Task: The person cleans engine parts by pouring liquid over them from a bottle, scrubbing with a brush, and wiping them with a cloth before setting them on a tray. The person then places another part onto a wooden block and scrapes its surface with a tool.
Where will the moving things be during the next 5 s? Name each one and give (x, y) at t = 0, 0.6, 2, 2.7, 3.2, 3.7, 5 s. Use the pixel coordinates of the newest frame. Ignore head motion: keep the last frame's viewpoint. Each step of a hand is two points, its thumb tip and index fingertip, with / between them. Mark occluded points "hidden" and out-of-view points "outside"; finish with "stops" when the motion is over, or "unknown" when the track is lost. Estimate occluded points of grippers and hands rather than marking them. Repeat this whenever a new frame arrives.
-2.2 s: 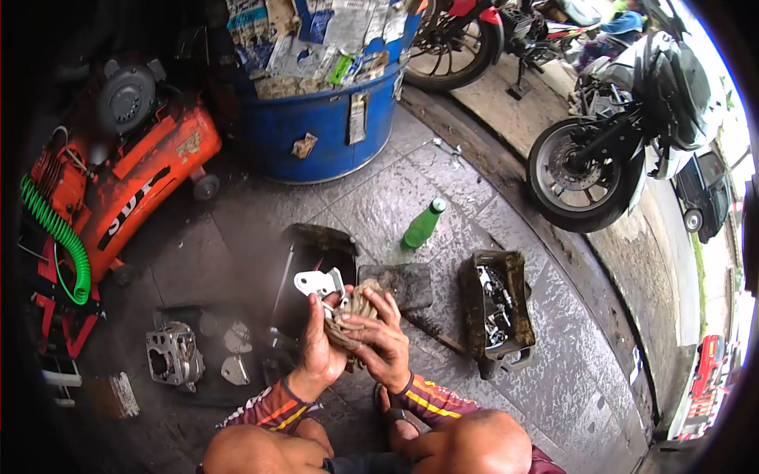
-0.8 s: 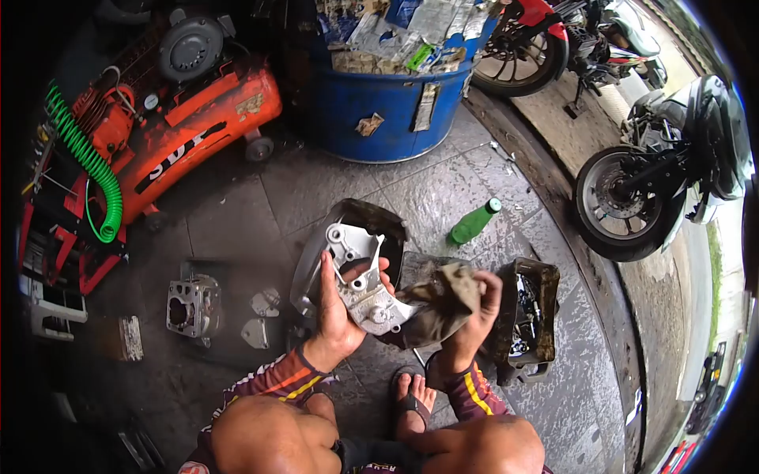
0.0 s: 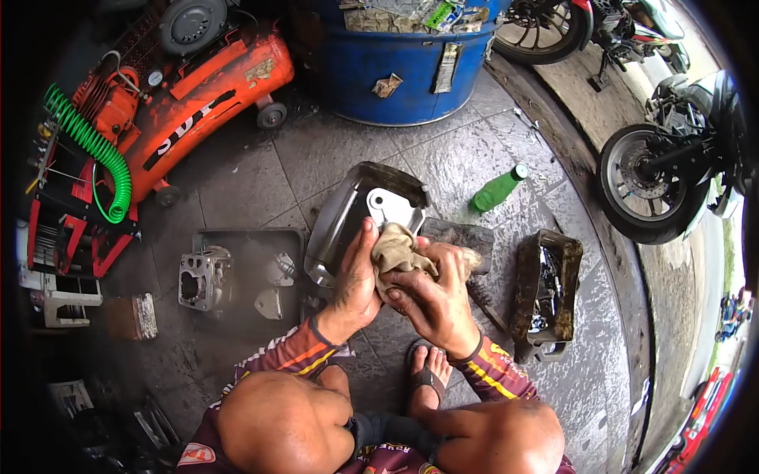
silver aluminium engine bracket: (393, 223) (385, 245) (386, 258) (362, 240) (380, 185) (537, 294) (373, 227)
dirty beige cloth: (401, 257) (435, 259) (410, 236) (431, 257) (417, 229) (491, 296) (497, 266)
left hand: (358, 221)/(403, 228) (345, 222)/(390, 220) (357, 226)/(383, 216) (321, 200)/(379, 209) (355, 200)/(414, 196) (452, 339)/(461, 263) (407, 255)/(370, 218)
right hand: (396, 292)/(396, 272) (432, 259)/(444, 242) (411, 256)/(408, 235) (430, 286)/(433, 267) (448, 288)/(489, 234) (530, 293)/(493, 276) (460, 282)/(476, 254)

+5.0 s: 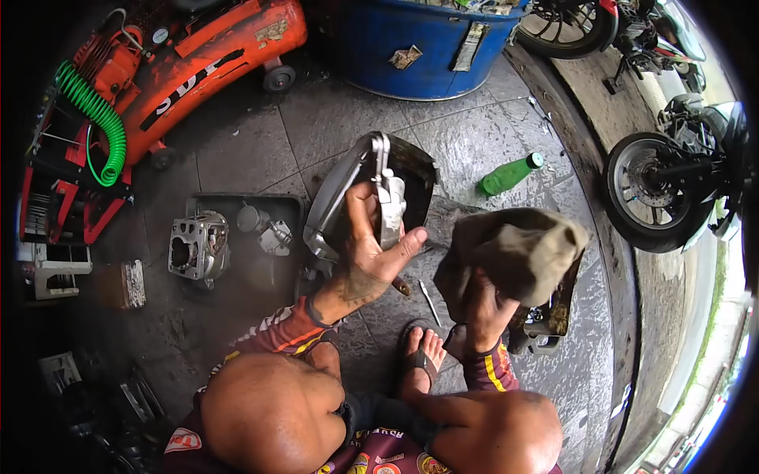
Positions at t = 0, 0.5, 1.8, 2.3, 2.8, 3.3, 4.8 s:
silver aluminium engine bracket: (388, 199) hidden (433, 229) (448, 242) (245, 252) (243, 255) (240, 262)
dirty beige cloth: (512, 252) (461, 247) (471, 196) (476, 195) (519, 320) (511, 311) (436, 319)
left hand: (423, 232)/(384, 189) (426, 275)/(430, 198) (413, 246)/(431, 162) (434, 275)/(455, 218) (262, 270)/(225, 240) (257, 272)/(224, 243) (396, 275)/(407, 292)
right hand: (474, 265)/(491, 238) (466, 245)/(485, 221) (460, 184)/(488, 178) (480, 225)/(490, 204) (519, 287)/(522, 276) (526, 304)/(526, 294) (555, 289)/(565, 283)

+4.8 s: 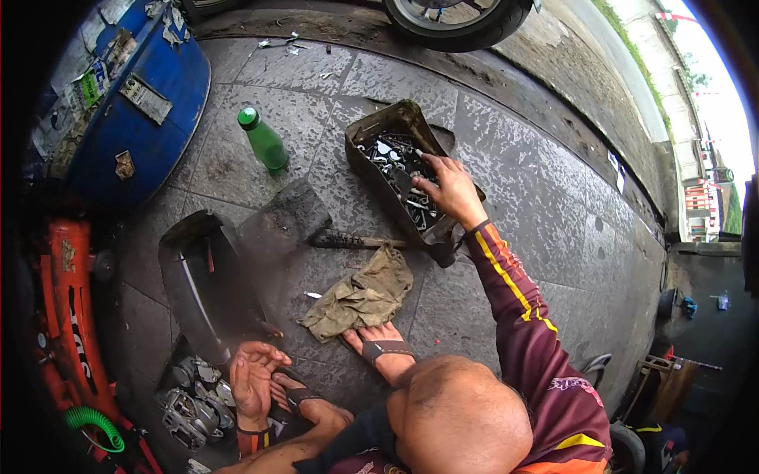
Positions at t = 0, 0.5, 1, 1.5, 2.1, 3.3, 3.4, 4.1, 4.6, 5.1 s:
black mounting bracket with long bolts: (422, 185) (440, 143) (196, 307) (195, 339) (179, 341) (196, 312) (200, 305) (203, 305) (200, 308) (200, 317)
paintbrush with purple and yellow handle: (266, 328) hidden hidden hidden (228, 318) (192, 237) (197, 243) (171, 285) (185, 274) (172, 253)
left hand: (235, 356)/(264, 351) (254, 342)/(273, 330) (249, 319)/(189, 281) (207, 360)/(203, 312) (191, 352)/(171, 322) (212, 321)/(204, 310) (216, 322)/(209, 308) (215, 315)/(200, 301) (214, 320)/(205, 304) (214, 330)/(205, 316)
right hand: (419, 179)/(427, 160) (466, 139)/(460, 147) (189, 310)/(194, 291) (181, 333)/(193, 313) (225, 331)/(217, 315) (179, 248)/(186, 239) (192, 260)/(192, 246) (161, 302)/(161, 292) (173, 288)/(176, 280) (160, 266)/(165, 256)

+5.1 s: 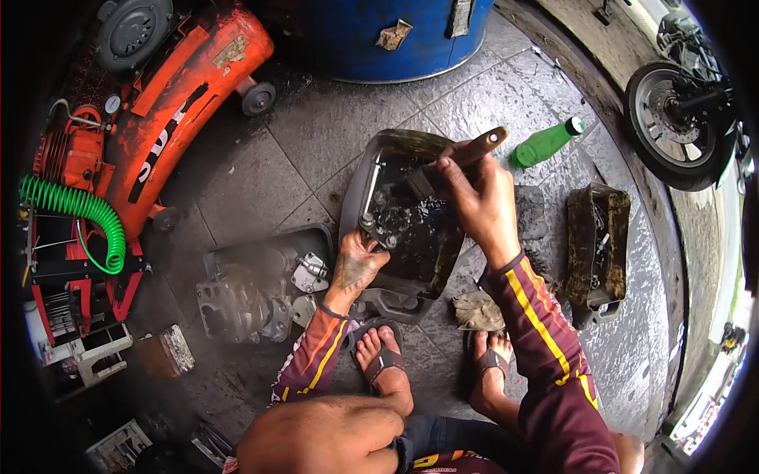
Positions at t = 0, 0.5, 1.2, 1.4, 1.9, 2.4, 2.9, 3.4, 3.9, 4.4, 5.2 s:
black mounting bracket with long bolts: (377, 230) (388, 225) (390, 232) (385, 229) (385, 216) (381, 225) (391, 212) (384, 221) (377, 218) stops
paintbrush with purple and yellow handle: (453, 161) (459, 158) (433, 152) (421, 180) (453, 178) (457, 173) (435, 194) (410, 195) (446, 191) (439, 185) (447, 200)
left hand: (387, 254)/(388, 234) (384, 239)/(387, 203) (379, 244)/(398, 214) (375, 242)/(392, 211) (386, 241)/(385, 228) (391, 245)/(394, 225) (385, 236)/(384, 197) (376, 241)/(389, 202) (387, 247)/(390, 208) (383, 250)/(388, 223) (383, 239)/(386, 212)
right hand: (444, 162)/(448, 157) (456, 153)/(462, 149) (428, 170)/(434, 158) (419, 183)/(426, 170) (442, 180)/(442, 173) (447, 172)/(449, 168) (423, 197)/(429, 193) (407, 204)/(409, 180) (438, 197)/(441, 188) (426, 189)/(424, 183) (438, 198)/(438, 192)

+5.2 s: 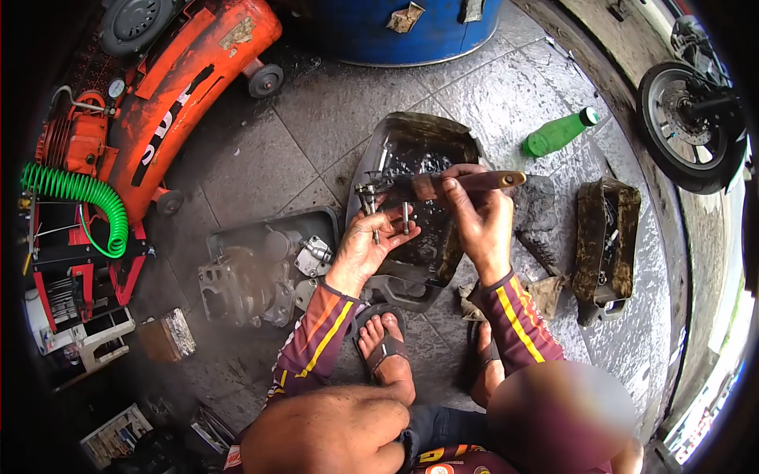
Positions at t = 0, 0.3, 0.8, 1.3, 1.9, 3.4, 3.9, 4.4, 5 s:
black mounting bracket with long bolts: (382, 201) (381, 203) (392, 199) (381, 219) (381, 202) (374, 194) (368, 197) (377, 215) (383, 211)
paintbrush with purple and yellow handle: (457, 184) (462, 182) (436, 195) (418, 198) (462, 186) (450, 199) (475, 189) (493, 160) (450, 189)
left hand: (389, 223)/(393, 196) (388, 230)/(394, 199) (418, 225)/(403, 184) (385, 206)/(389, 202) (357, 187)/(376, 184) (370, 183)/(382, 175) (355, 181)/(366, 182) (360, 193)/(378, 206) (358, 186)/(376, 201)
right hand: (448, 181)/(448, 176) (450, 182)/(451, 175) (427, 200)/(426, 194) (416, 201)/(415, 191) (449, 179)/(444, 177) (439, 197)/(445, 183) (455, 183)/(457, 181) (468, 154)/(462, 160) (437, 196)/(441, 183)

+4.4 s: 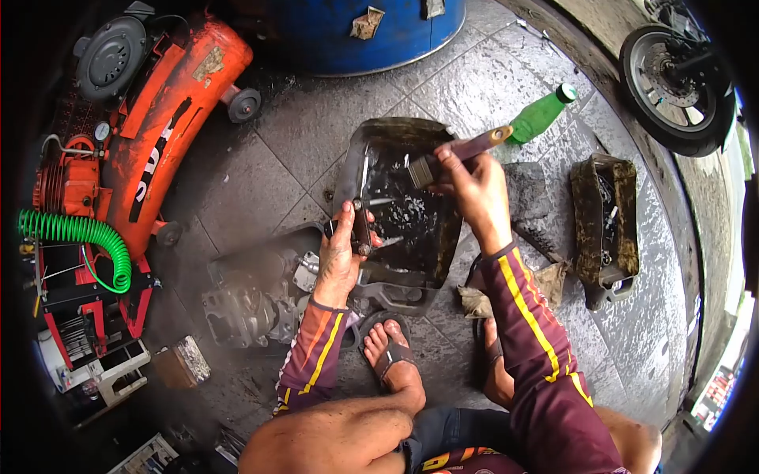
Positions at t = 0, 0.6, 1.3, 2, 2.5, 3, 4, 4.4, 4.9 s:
dirty beige cloth: (543, 284) (543, 284) (543, 284) (543, 284) (543, 284) (543, 284) (543, 284) (543, 284) (511, 298)
black mounting bracket with long bolts: (362, 225) (366, 221) (405, 272) (402, 260) (395, 254) (400, 261) (369, 213) (365, 218) (356, 221)
paintbrush with purple and yellow handle: (457, 155) (425, 190) (458, 169) (437, 173) (418, 199) (424, 187) (419, 244) stops
left hand: (341, 205)/(362, 216) (338, 199)/(359, 211) (406, 301)/(395, 279) (409, 282)/(394, 259) (407, 280)/(391, 260) (408, 288)/(393, 263) (346, 195)/(380, 209) (327, 194)/(360, 217) (343, 201)/(365, 200)
right hand: (442, 151)/(438, 158) (420, 198)/(423, 184) (444, 173)/(440, 170) (429, 184)/(435, 182) (407, 212)/(411, 212) (413, 205)/(422, 201) (448, 207)/(434, 183) (393, 243)/(396, 197) (555, 292)/(561, 285)

